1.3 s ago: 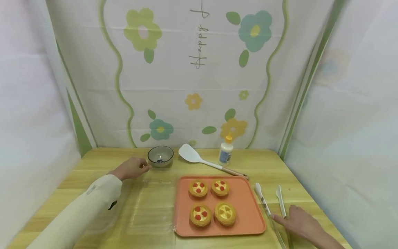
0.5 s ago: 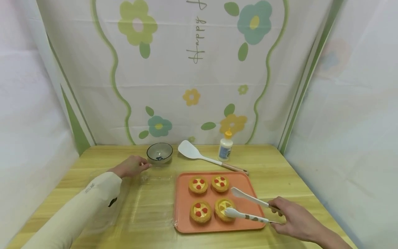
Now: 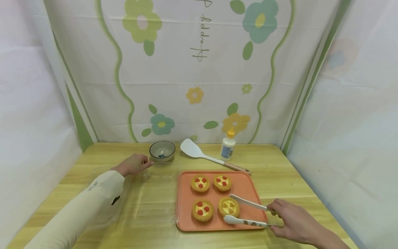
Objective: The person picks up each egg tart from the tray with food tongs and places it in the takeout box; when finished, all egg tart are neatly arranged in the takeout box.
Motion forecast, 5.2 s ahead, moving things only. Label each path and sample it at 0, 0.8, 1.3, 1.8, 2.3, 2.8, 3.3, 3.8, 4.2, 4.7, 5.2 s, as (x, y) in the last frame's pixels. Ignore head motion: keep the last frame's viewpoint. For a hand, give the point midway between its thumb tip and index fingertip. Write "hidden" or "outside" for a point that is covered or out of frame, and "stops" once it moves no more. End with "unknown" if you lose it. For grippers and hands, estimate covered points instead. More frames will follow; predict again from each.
white-tipped food tongs: (257, 215) (197, 188) (171, 200) (174, 199) (209, 189) (236, 212) (211, 185) (187, 182) (187, 182) (188, 184) (225, 177)
egg tart with yellow fruit: (229, 207) (169, 185) (143, 208) stops
egg tart with red fruit: (202, 210) (202, 210) (202, 210) (202, 210) (202, 210) (202, 210) (181, 186) (166, 192) stops
right hand: (269, 223) (206, 193) (181, 200) (184, 200) (219, 194) (245, 218) (221, 190) (196, 183) (197, 183) (198, 186) (234, 183)

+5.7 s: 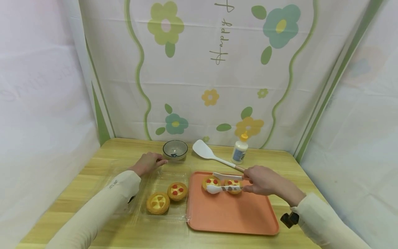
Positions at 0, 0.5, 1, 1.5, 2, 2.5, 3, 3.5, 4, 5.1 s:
white-tipped food tongs: (236, 183) (209, 172) (185, 176) (185, 181) (185, 181) (207, 169) (263, 187) (260, 189) (215, 167) (200, 173)
egg tart with red fruit: (211, 184) (181, 173) (161, 179) (161, 183) stops
egg tart with red fruit: (233, 186) (233, 186) (233, 186) (233, 186) (233, 186) (233, 186) (233, 186) (235, 184) (190, 164) (181, 178)
right hand: (245, 187) (218, 179) (194, 182) (193, 187) (192, 188) (217, 179) (276, 197) (269, 199) (223, 175) (209, 179)

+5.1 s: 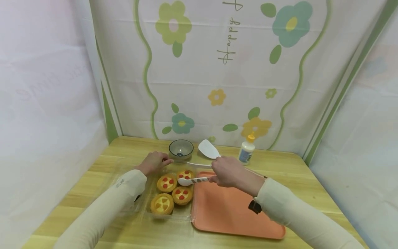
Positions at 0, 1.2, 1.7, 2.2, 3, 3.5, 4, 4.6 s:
white-tipped food tongs: (205, 174) (294, 205) (293, 213) stops
clear plastic takeout box: (169, 196) (169, 196) (165, 195) (166, 192) (174, 190) stops
right hand: (214, 180) (298, 216) (298, 222) (289, 201) (198, 167) (199, 169) (194, 221) (194, 223)

